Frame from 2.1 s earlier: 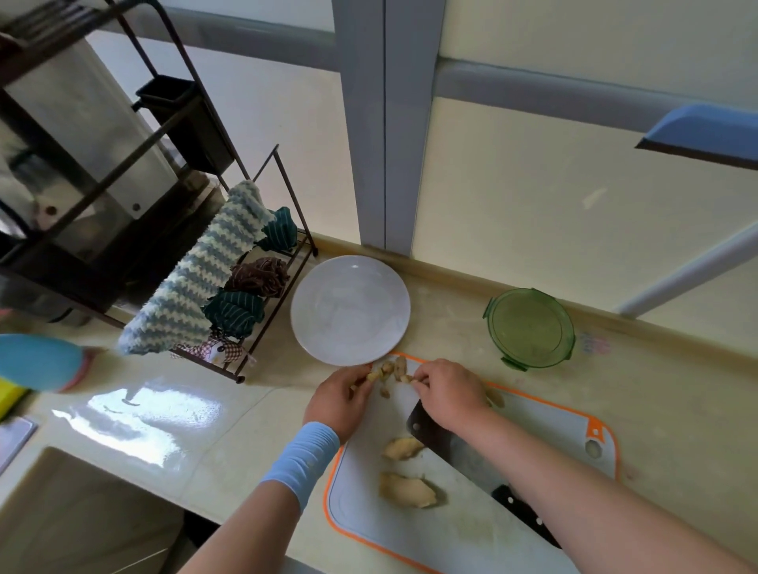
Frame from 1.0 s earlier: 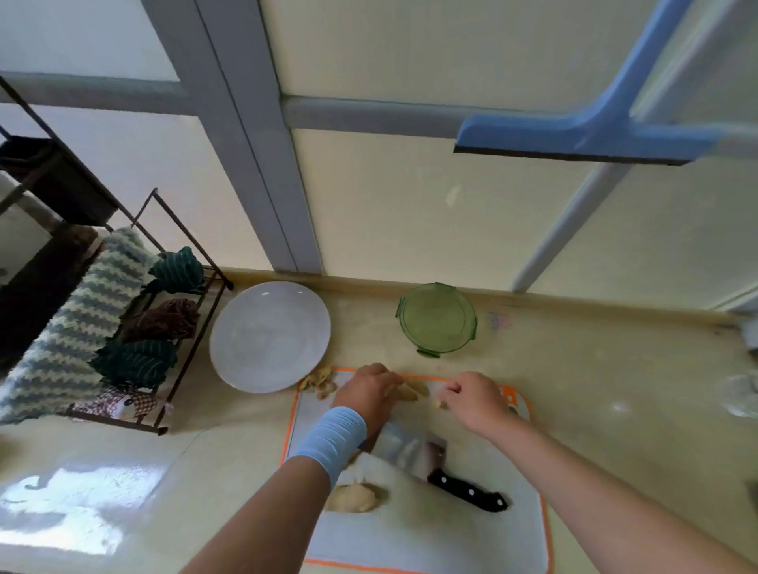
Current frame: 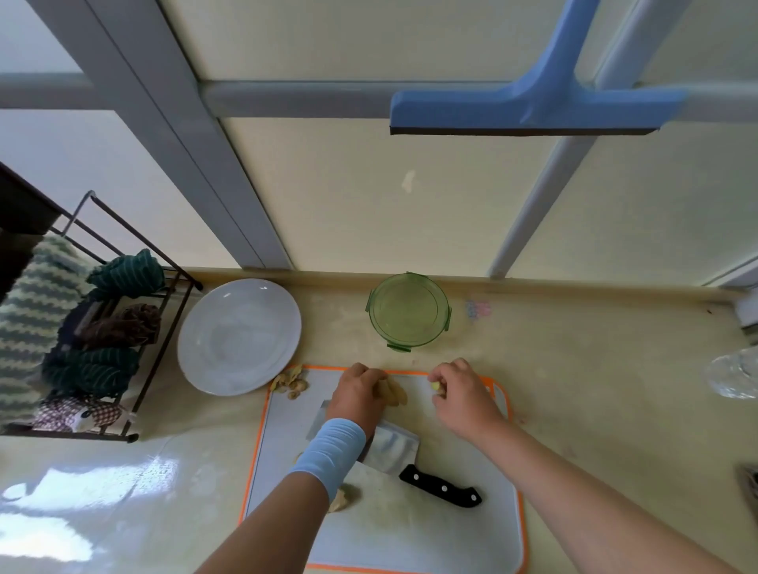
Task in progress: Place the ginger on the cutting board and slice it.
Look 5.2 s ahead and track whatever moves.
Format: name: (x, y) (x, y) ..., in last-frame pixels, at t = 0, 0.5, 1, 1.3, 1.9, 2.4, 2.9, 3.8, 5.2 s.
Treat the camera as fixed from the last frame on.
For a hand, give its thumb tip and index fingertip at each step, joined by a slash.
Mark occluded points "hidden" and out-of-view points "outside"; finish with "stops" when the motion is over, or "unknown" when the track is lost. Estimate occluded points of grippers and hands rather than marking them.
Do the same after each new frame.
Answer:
cleaver with black handle: (397, 459) (397, 459) (397, 459) (397, 459) (360, 429) (381, 399) (397, 414) (385, 410) (349, 484)
thick ginger chunk: (339, 499) (339, 499) (339, 499) (339, 499) (339, 499) (326, 497) (332, 493) (299, 435) (299, 435)
slimmer ginger chunk: (309, 459) (309, 459) (309, 459) (309, 459) (309, 459) (309, 459) (320, 455) (355, 487) (345, 500)
small teardrop-shaped ginger piece: (391, 392) (410, 395) (405, 404) (418, 393) stops
small oval ginger piece: (437, 387) (447, 389) (412, 379) (435, 379) (456, 392) stops
left hand: (377, 395)/(387, 376) (400, 399)/(413, 392) (384, 406)/(395, 393) (401, 388)/(409, 380) (291, 445)/(301, 435) (316, 500)/(308, 474) (314, 509)/(317, 481) (338, 491)/(347, 475) (326, 515)/(338, 511)
right hand: (438, 397)/(431, 383) (453, 402)/(441, 387) (410, 383)/(405, 367) (437, 392)/(426, 375) (387, 476)/(380, 447) (359, 456)/(353, 426) (328, 458)/(333, 446) (396, 455)/(402, 446) (381, 504)/(362, 484)

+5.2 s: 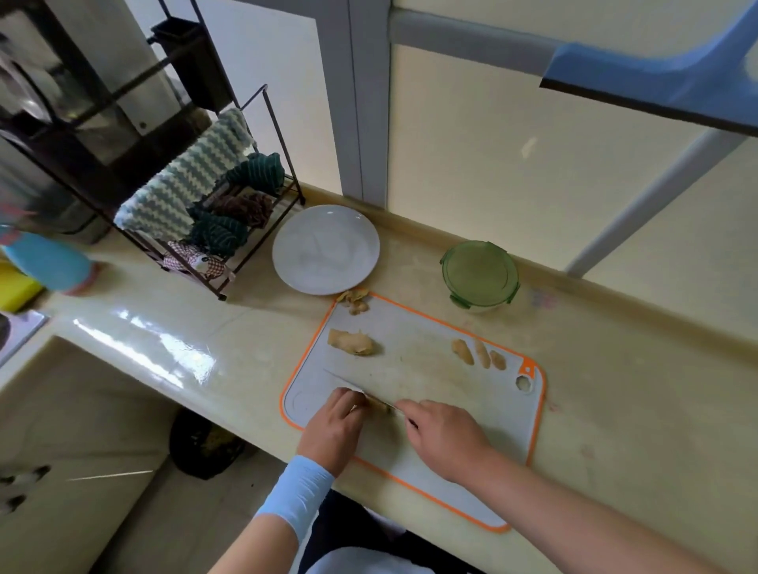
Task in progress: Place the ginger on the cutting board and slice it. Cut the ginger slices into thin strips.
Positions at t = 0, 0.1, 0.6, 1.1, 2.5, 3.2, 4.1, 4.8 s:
right hand: (406, 414)/(394, 396) (406, 414)/(392, 393) (405, 415)/(394, 402) (402, 414)/(393, 404) (420, 424)/(407, 415) (419, 424)/(408, 417) (406, 419)/(402, 411) (426, 432)/(422, 422)

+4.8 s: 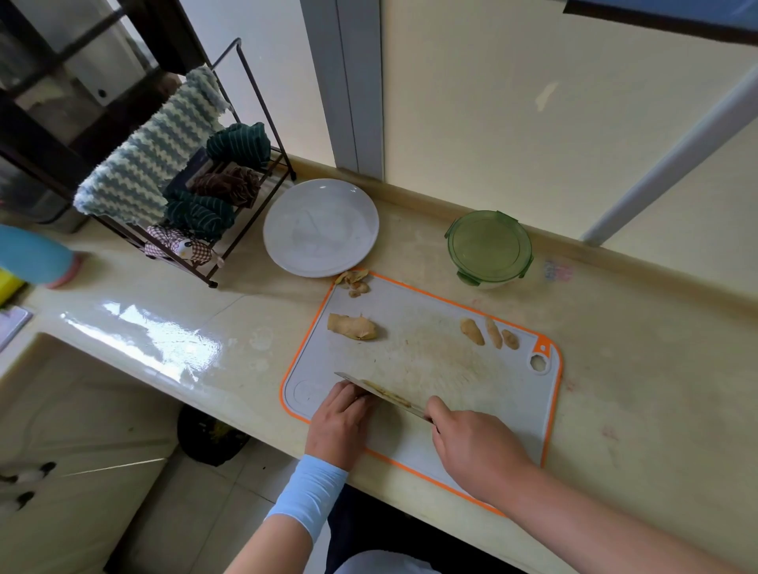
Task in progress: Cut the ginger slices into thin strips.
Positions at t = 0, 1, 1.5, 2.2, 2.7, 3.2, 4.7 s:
cleaver with black handle: (388, 398) (372, 386) (381, 394) (391, 400) (383, 392) (378, 391) (369, 376)
right hand: (437, 421)/(431, 410) (420, 408)/(420, 408) (423, 418)/(424, 408) (433, 422)/(435, 418) (429, 416)/(428, 414) (421, 413)/(424, 414) (402, 401)/(410, 402)

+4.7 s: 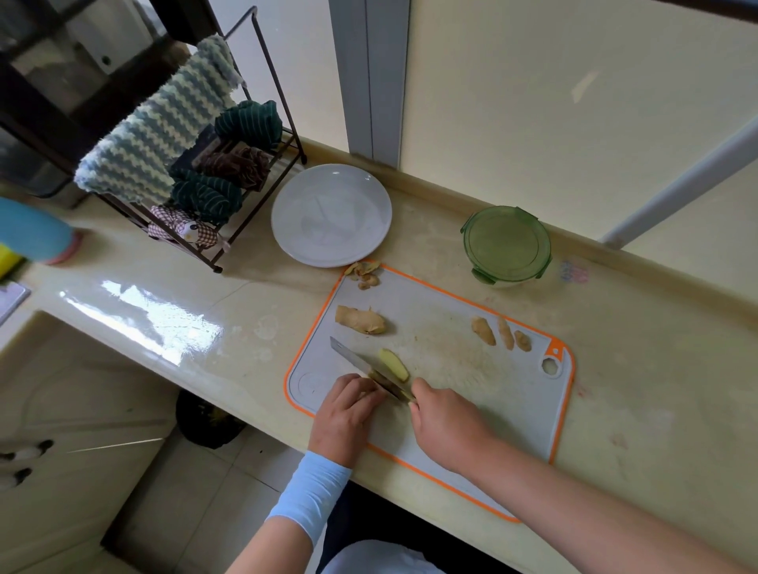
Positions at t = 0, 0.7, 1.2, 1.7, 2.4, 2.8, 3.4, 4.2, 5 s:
cleaver with black handle: (377, 373) (400, 403) (400, 399) (367, 376) (388, 393) (392, 395) (360, 372) (379, 387) (387, 393)
right hand: (410, 400)/(419, 402) (439, 427)/(441, 425) (437, 422)/(443, 425) (404, 398)/(408, 393) (425, 416)/(432, 418) (433, 421)/(438, 423) (405, 400)/(405, 395) (416, 412)/(426, 418) (427, 421)/(432, 423)

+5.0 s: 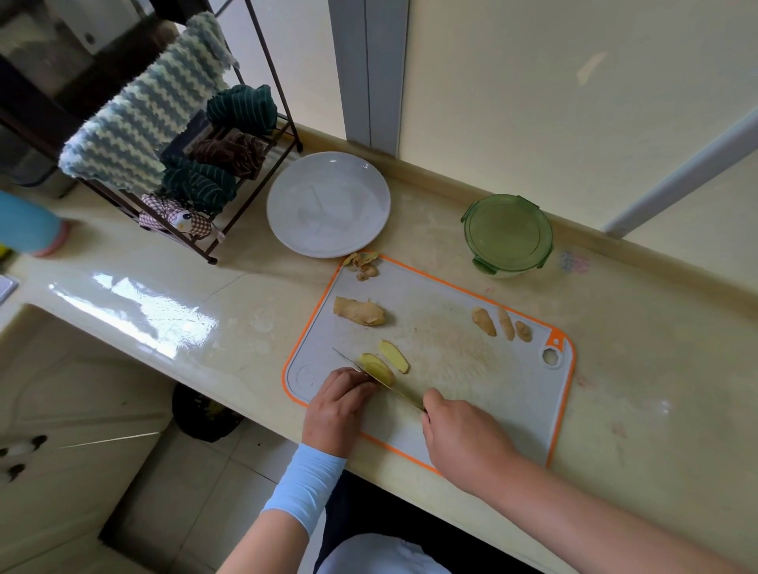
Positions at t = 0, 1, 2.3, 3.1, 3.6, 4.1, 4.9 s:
cleaver with black handle: (387, 385) (367, 371) (364, 371) (353, 365) (373, 378) (375, 382) (359, 370)
right hand: (428, 412)/(433, 415) (402, 395)/(410, 394) (401, 397)/(407, 401) (386, 387)/(396, 386) (407, 401)/(419, 408) (413, 407)/(422, 413) (396, 396)/(402, 396)

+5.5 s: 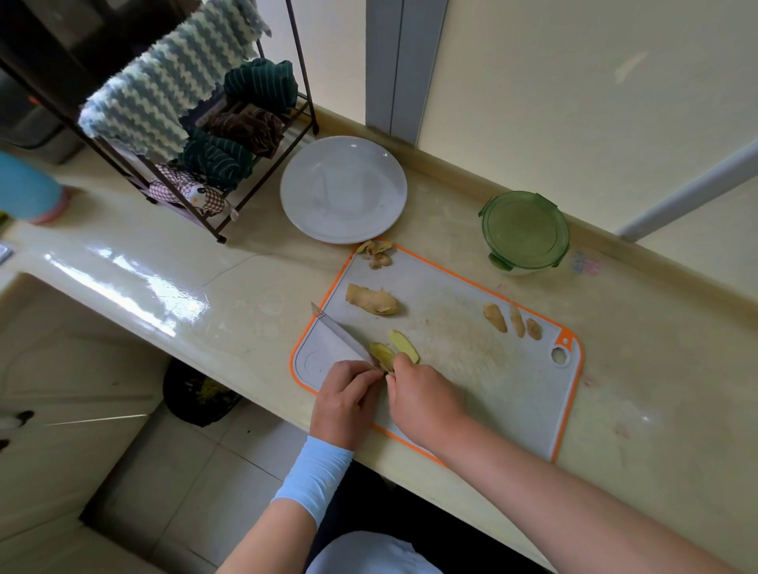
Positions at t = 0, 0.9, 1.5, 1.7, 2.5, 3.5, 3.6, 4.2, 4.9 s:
cleaver with black handle: (353, 343) (385, 367) (384, 366) (386, 367) (384, 365) (402, 316) (406, 314) (435, 282) (409, 336)
slimmer ginger chunk: (378, 366) (381, 370) (380, 369) (379, 368) (379, 366) (385, 360) (388, 359) (401, 359) (401, 359)
left hand: (377, 372)/(377, 371) (374, 375)/(376, 374) (374, 376)/(376, 373) (375, 376)/(376, 373) (371, 373)/(374, 371) (377, 375)/(373, 355) (376, 370)/(374, 355) (377, 262)/(388, 251) (422, 329)/(431, 307)
right hand: (389, 368)/(397, 368) (420, 396)/(431, 403) (425, 397)/(430, 403) (429, 401)/(434, 406) (422, 398)/(428, 403) (430, 353)/(443, 364) (437, 351)/(449, 363) (458, 317)/(468, 332) (431, 376)/(451, 356)

